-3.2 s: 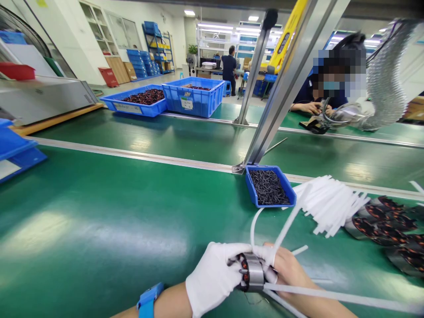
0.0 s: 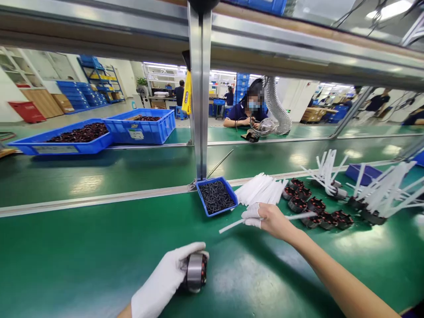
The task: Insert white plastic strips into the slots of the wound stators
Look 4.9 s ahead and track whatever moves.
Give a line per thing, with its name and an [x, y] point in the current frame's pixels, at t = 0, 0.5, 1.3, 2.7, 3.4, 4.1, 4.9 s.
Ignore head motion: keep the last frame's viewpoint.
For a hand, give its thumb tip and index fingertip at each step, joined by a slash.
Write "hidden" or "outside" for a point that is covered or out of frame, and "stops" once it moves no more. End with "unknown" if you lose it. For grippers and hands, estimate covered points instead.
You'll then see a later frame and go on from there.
wound steel stator: [195, 272] [199, 262] [209, 276] [198, 277] [202, 264] [209, 268] [209, 281]
white plastic strip: [265, 220] [234, 244] [223, 263] [238, 271] hidden hidden hidden
white plastic strip: hidden hidden [261, 254] [238, 241] [226, 250] [230, 249] hidden
left hand: [197, 272]/[208, 249] [196, 262]/[202, 244] [200, 280]/[212, 252] [200, 274]/[206, 255] [201, 264]/[205, 245] [207, 266]/[211, 249] [203, 282]/[217, 261]
right hand: [246, 222]/[244, 220] [225, 248]/[221, 245] [217, 269]/[208, 273] [250, 238]/[252, 242] [233, 255]/[226, 260] [221, 263]/[218, 273] [220, 268]/[216, 280]

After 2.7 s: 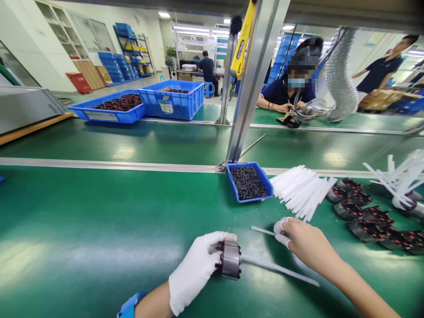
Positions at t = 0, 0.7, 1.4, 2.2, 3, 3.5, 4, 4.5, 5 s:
wound steel stator: [230, 260] [234, 248] [240, 253] [240, 266] [239, 268] [225, 254] [217, 250] [231, 249] [236, 252]
white plastic strip: [278, 269] hidden hidden hidden hidden [251, 257] [265, 253] hidden hidden
white plastic strip: [273, 234] [270, 245] [273, 244] hidden hidden hidden hidden [280, 253] [304, 248]
white plastic strip: hidden hidden hidden hidden hidden hidden hidden [273, 239] [287, 241]
left hand: [232, 258]/[238, 240] [234, 248]/[236, 229] [239, 251]/[241, 235] [235, 266]/[252, 250] [233, 268]/[249, 253] [235, 253]/[225, 219] [233, 248]/[233, 239] [233, 251]/[232, 229] [243, 256]/[231, 233]
right hand: [284, 233]/[285, 237] [268, 248]/[260, 251] [252, 251]/[248, 260] [251, 256]/[244, 265] [254, 259]/[246, 259] [305, 186]/[297, 188] unknown

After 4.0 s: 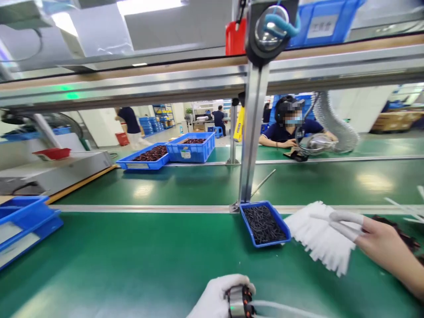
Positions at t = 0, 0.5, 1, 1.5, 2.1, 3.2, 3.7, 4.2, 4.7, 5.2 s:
wound steel stator: [240, 302] [255, 302] [261, 309] [261, 312] outside outside outside outside [260, 312] [256, 298]
white plastic strip: hidden [295, 309] [328, 306] [328, 306] hidden hidden outside hidden hidden hidden
white plastic strip: hidden [300, 293] [318, 298] [319, 297] hidden hidden outside hidden hidden hidden
white plastic strip: hidden hidden hidden hidden hidden hidden hidden [353, 245] [334, 263] [321, 300]
left hand: [256, 300]/[255, 290] [256, 304]/[254, 278] [268, 312]/[254, 284] [258, 307]/[257, 284] [257, 311]/[271, 293] outside/[275, 307] outside unknown

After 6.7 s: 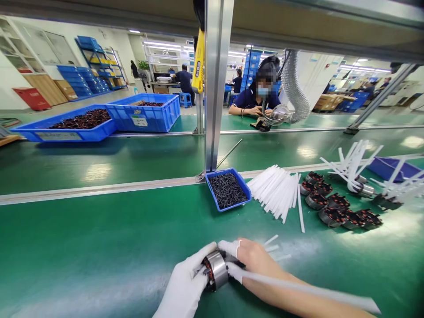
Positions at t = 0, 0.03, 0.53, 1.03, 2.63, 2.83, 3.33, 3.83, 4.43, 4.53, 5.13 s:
wound steel stator: [215, 270] [217, 271] [221, 285] [221, 288] [214, 282] [210, 276] [220, 267] [221, 274] [223, 283] [224, 284] [228, 292]
white plastic strip: [262, 246] [262, 248] [265, 254] [265, 254] [256, 246] [243, 240] [246, 230] [235, 228] [228, 231] [226, 233] [227, 240]
white plastic strip: hidden hidden hidden hidden [286, 212] [255, 237] [260, 245] [259, 252] [255, 255] [257, 260] hidden
left hand: [208, 276]/[218, 246] [208, 277]/[218, 247] [210, 286]/[226, 256] [209, 286]/[226, 258] [222, 273]/[219, 253] [218, 270]/[215, 246] [222, 274]/[217, 246] [223, 273]/[222, 249] [219, 287]/[232, 265] [218, 289]/[233, 271] [216, 300]/[233, 271]
right hand: [230, 264]/[228, 268] [229, 265]/[227, 268] [239, 276]/[232, 279] [237, 277]/[234, 282] [290, 213]/[283, 214] [265, 238]/[264, 245] [244, 258]/[243, 263] [235, 264]/[239, 273] [232, 269]/[236, 280] [231, 271]/[234, 283] [236, 277]/[233, 287]

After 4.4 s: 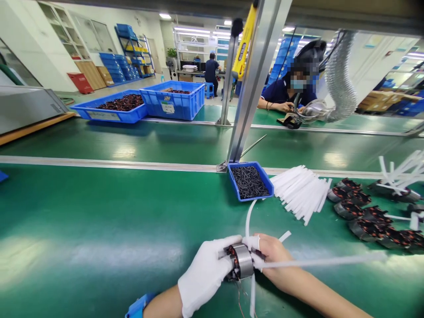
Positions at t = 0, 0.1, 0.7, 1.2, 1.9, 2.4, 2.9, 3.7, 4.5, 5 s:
wound steel stator: [240, 262] [240, 263] [243, 271] [241, 269] [227, 264] [227, 264] [226, 255] [240, 254] [240, 250] [240, 251]
white plastic strip: hidden hidden hidden hidden hidden [313, 198] [290, 220] [266, 234] [262, 233] [261, 236]
left hand: [237, 264]/[251, 248] [236, 265]/[251, 254] [233, 274]/[250, 254] [234, 269]/[253, 258] [242, 255]/[238, 233] [241, 257]/[247, 247] [242, 248]/[245, 244] [250, 254]/[248, 235] [245, 250]/[242, 230] [241, 253]/[241, 231]
right hand: [248, 253]/[251, 264] [248, 254]/[249, 265] [252, 260]/[248, 268] [253, 258]/[252, 264] [302, 192]/[301, 187] [302, 194]/[302, 192] [287, 225]/[286, 231] [260, 244]/[253, 244] [254, 245]/[248, 248] [256, 247]/[248, 244]

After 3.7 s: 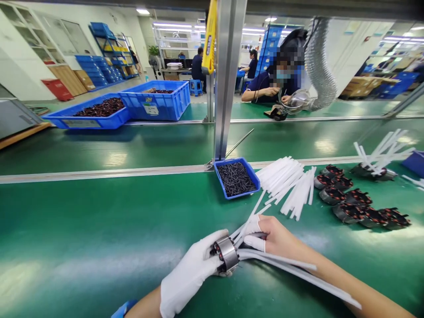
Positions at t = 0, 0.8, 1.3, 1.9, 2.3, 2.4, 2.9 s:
wound steel stator: [225, 254] [227, 250] [228, 250] [227, 252] [231, 258] [232, 259] [233, 267]
white plastic strip: [252, 231] [248, 230] [247, 233] [248, 237] [268, 239] [269, 242] [268, 244]
left hand: [234, 253]/[234, 234] [230, 250]/[229, 229] [227, 253]/[229, 230] [223, 255]/[230, 231] [225, 260]/[239, 233] [226, 261]/[239, 236] [221, 265]/[237, 242]
right hand: [247, 241]/[240, 242] [240, 244]/[235, 246] [242, 245]/[235, 243] [243, 243]/[237, 241] [242, 250]/[241, 256] [242, 250]/[243, 260] [248, 256]/[232, 254]

